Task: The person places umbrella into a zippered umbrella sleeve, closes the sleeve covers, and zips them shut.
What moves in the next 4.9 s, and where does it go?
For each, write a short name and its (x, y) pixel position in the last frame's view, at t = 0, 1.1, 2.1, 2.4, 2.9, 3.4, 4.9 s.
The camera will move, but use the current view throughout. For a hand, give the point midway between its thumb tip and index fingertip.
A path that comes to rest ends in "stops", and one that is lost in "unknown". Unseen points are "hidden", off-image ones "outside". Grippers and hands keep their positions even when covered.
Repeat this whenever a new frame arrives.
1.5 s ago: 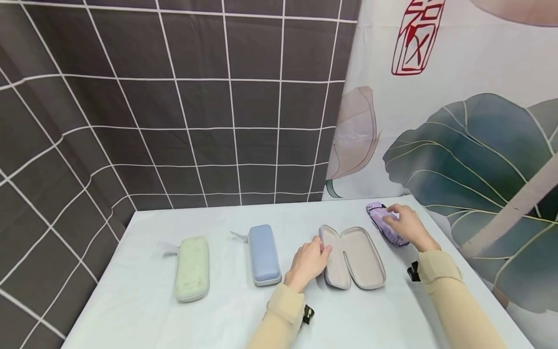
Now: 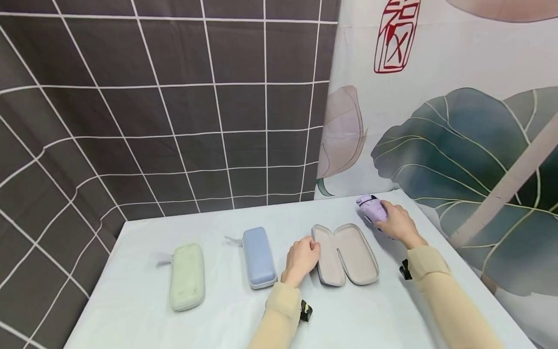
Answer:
folded purple umbrella: (377, 214) (355, 241) (350, 247) (350, 249) (351, 250) (353, 251) (366, 256)
left hand: (319, 249) (319, 249) (317, 250) (316, 250) (316, 250) (320, 249) (349, 232)
right hand: (385, 212) (365, 243) (354, 248) (355, 248) (361, 253) (357, 252) (375, 257)

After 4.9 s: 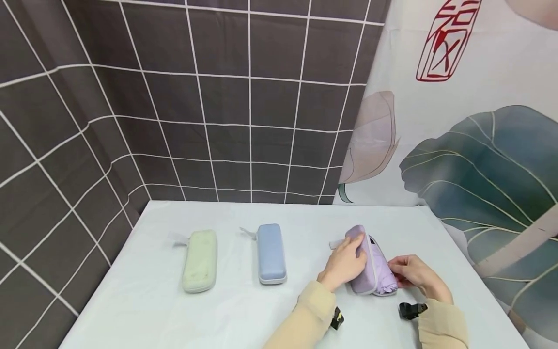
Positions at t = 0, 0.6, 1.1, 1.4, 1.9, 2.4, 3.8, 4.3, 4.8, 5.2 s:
left hand: (369, 242) (380, 249) (383, 250) (384, 249) (384, 249) (386, 250) (378, 244) (358, 251) (356, 259) (356, 258)
right hand: (393, 271) (393, 271) (393, 271) (394, 271) (393, 271) (394, 272) (390, 260) (385, 254) stops

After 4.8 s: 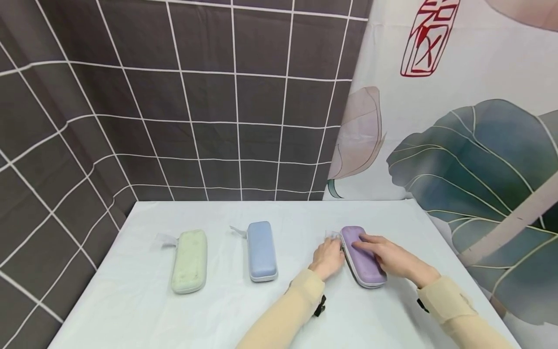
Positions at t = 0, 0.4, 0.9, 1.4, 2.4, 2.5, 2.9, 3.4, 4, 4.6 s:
purple zippered umbrella case: (363, 257) (363, 257) (363, 258) (362, 258) (362, 258) (362, 257) (361, 257) (358, 256) (355, 255) (349, 251)
left hand: (346, 253) (346, 252) (344, 255) (345, 258) (347, 266) (347, 268) (347, 272) (344, 275) (334, 273) (325, 269)
right hand: (371, 250) (371, 251) (373, 255) (371, 254) (369, 253) (369, 254) (369, 256) (368, 260) (362, 264) (355, 261)

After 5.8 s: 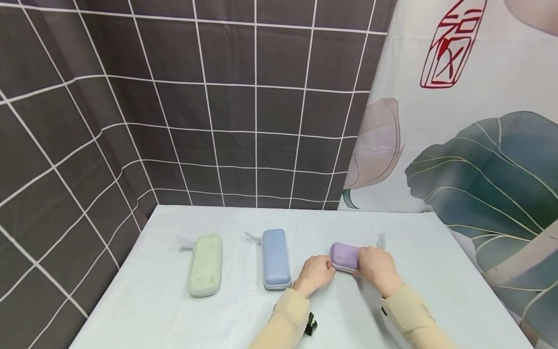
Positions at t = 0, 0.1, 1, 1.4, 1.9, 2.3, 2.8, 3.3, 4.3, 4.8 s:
right hand: (362, 269) (369, 268) (366, 269) (363, 271) (359, 269) (354, 266) (353, 268) (355, 267) (351, 251) (359, 258)

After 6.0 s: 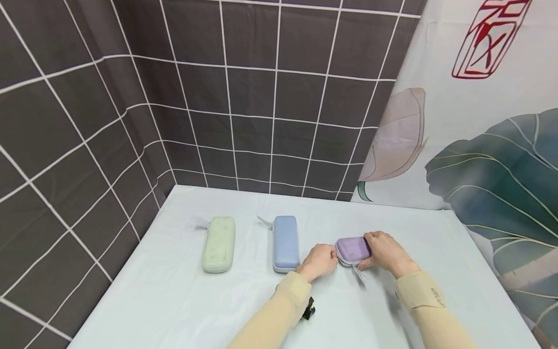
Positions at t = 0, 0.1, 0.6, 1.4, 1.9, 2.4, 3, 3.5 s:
left hand: (337, 261) (337, 262) (337, 262) (339, 256) (339, 256) (340, 254) (340, 250) (344, 242)

